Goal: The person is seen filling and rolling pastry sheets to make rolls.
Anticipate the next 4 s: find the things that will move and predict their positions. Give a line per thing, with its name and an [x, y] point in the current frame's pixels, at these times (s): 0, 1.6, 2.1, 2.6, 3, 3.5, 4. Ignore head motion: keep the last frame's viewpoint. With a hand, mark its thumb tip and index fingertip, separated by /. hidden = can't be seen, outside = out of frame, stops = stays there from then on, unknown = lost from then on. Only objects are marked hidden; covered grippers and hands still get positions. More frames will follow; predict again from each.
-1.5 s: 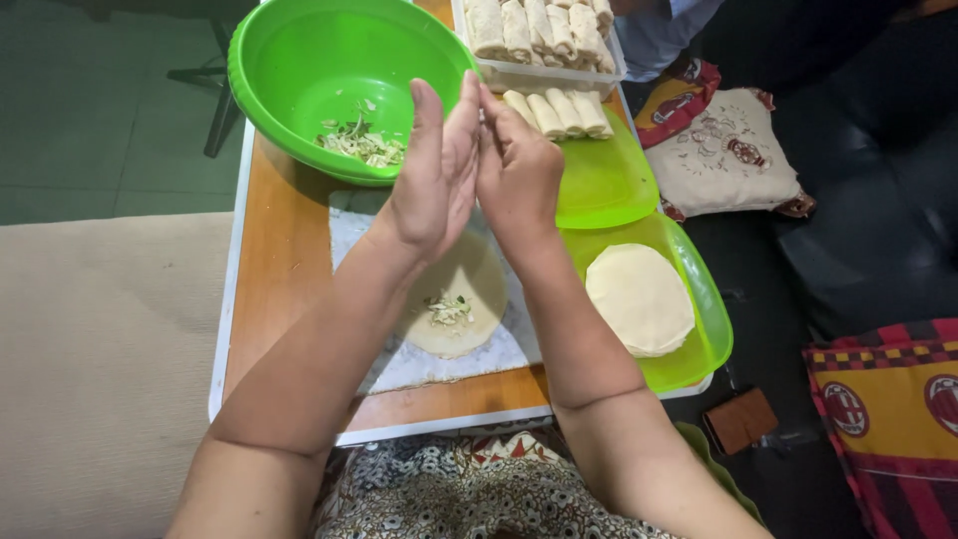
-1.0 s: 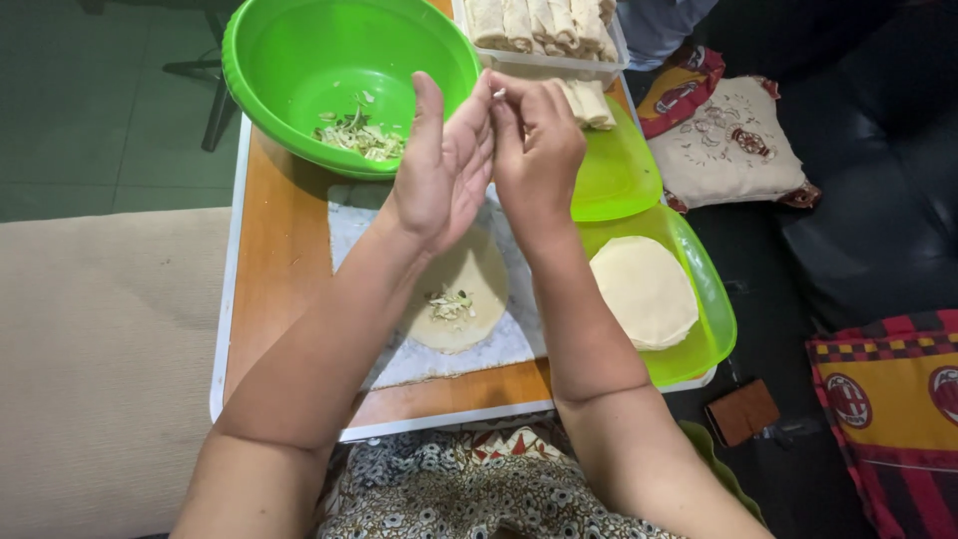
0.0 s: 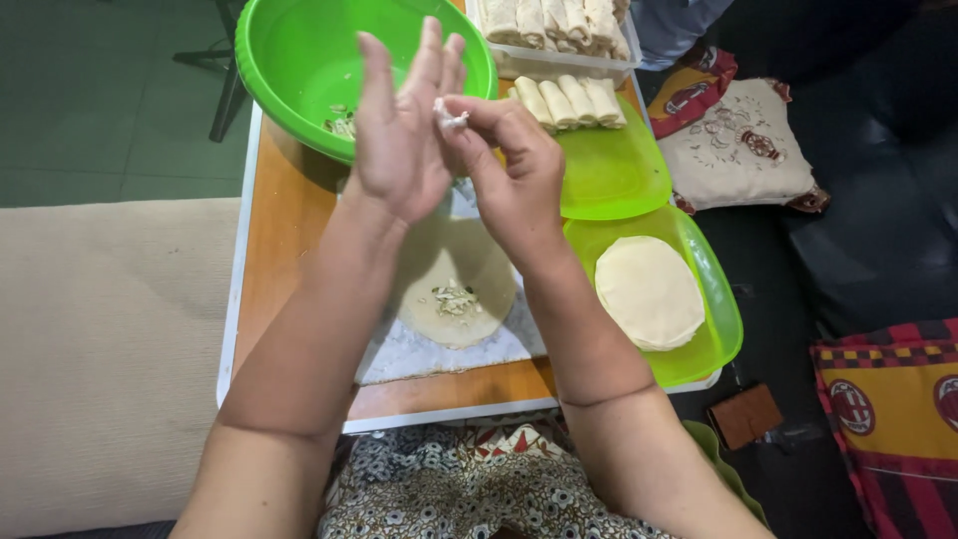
round pastry sheet with vegetable filling: [455, 281] [455, 281] [455, 281] [455, 281] [415, 246] [402, 243] [391, 238]
small crumpled white tissue: [449, 115] [427, 154] stops
left hand: [347, 36]/[438, 24] [77, 32]/[137, 33] [62, 93]/[114, 61] [434, 165]/[436, 138] [405, 325]/[404, 311] [417, 312]/[407, 300] [411, 269]/[400, 266]
right hand: [450, 136]/[444, 112] [466, 123]/[478, 105] [546, 84]/[540, 73] [474, 297]/[474, 285] [448, 324]/[444, 306] [439, 298]/[445, 292] [442, 276]/[444, 254]

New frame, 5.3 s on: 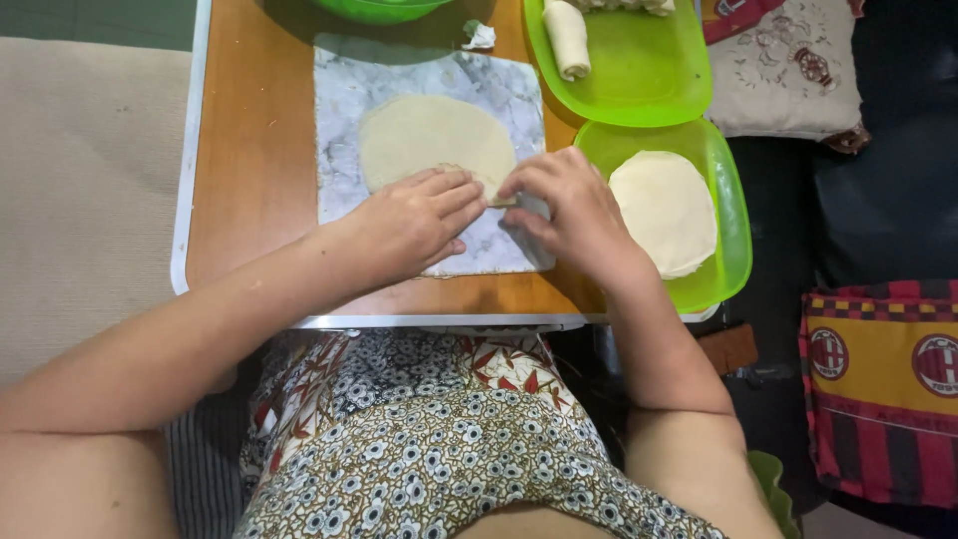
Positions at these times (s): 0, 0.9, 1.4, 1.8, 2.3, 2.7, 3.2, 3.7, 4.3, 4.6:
round pastry sheet with vegetable filling: [437, 150] [443, 146] [475, 148] [472, 154] [425, 158] [415, 156] [395, 200] [404, 196] [440, 166] [449, 166]
left hand: [460, 255]/[486, 201] [490, 177]/[504, 131] [494, 168]/[482, 96] [465, 166]/[476, 118] [456, 248]/[474, 202] [459, 282]/[461, 215] [326, 206]/[318, 176] [377, 226]/[352, 186] [423, 206]/[417, 182] [447, 220]/[447, 195]
right hand: [511, 216]/[509, 190] [503, 207]/[509, 207] [475, 219]/[471, 198] [464, 222]/[457, 200] [495, 192]/[497, 166] [471, 198]/[475, 161] [349, 179]/[337, 164] [366, 160]/[370, 151] [450, 159]/[453, 149] [463, 168]/[466, 158]

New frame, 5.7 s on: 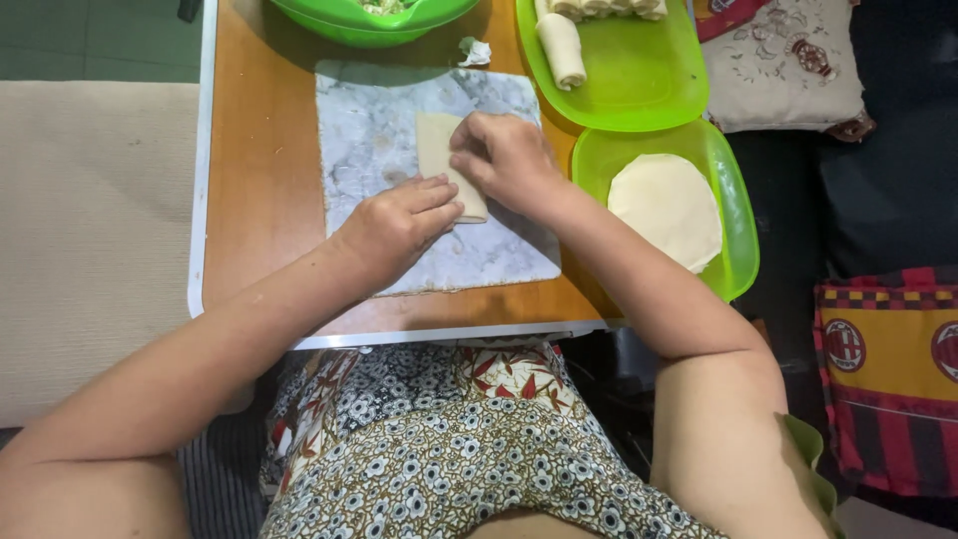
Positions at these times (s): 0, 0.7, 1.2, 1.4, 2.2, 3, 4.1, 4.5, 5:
round pastry sheet with vegetable filling: [445, 166] [446, 168] [446, 161] [451, 165] [455, 156] [460, 143] [465, 143] [457, 145] [451, 137]
left hand: [446, 229]/[454, 209] [448, 233]/[455, 212] [448, 228]/[446, 193] [441, 238]/[446, 189] [441, 169]/[454, 156] [438, 194]/[453, 166] [451, 143]/[457, 120] [441, 124]/[437, 90] [437, 171]/[449, 129]
right hand: [454, 157]/[460, 143] [462, 157]/[465, 152] [471, 192]/[461, 167] [470, 231]/[466, 179] [477, 162]/[481, 150] [481, 192]/[472, 166] [480, 141]/[479, 125] [472, 120]/[470, 101] [457, 146]/[453, 93]

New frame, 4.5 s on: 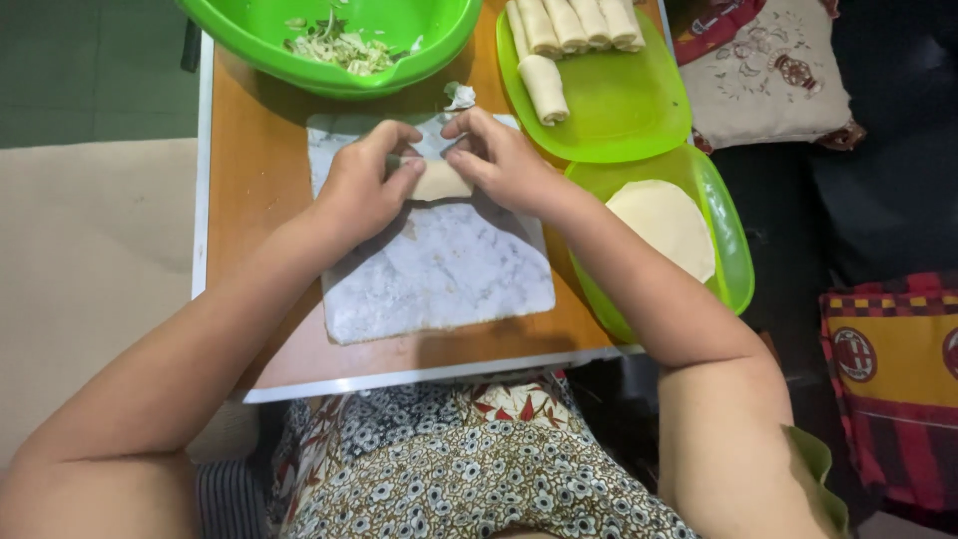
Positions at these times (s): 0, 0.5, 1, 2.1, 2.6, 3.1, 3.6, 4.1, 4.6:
round pastry sheet with vegetable filling: [439, 181] [431, 175] [436, 168] [437, 204] [442, 203] [457, 198] [452, 201] [448, 204] [485, 177]
left hand: [420, 164]/[415, 132] [420, 208]/[428, 168] [422, 189]/[425, 156] [435, 203]/[425, 169] [444, 223]/[428, 147] [438, 215]/[440, 157] [442, 216]/[445, 166] [445, 216]/[452, 197] [446, 195]/[436, 143]
right hand: [451, 157]/[449, 139] [439, 183]/[431, 133] [444, 188]/[440, 147] [450, 211]/[446, 189] [450, 212]/[433, 182] [470, 208]/[476, 153] [469, 203]/[476, 159] [452, 216]/[455, 170] [498, 185]/[490, 147]

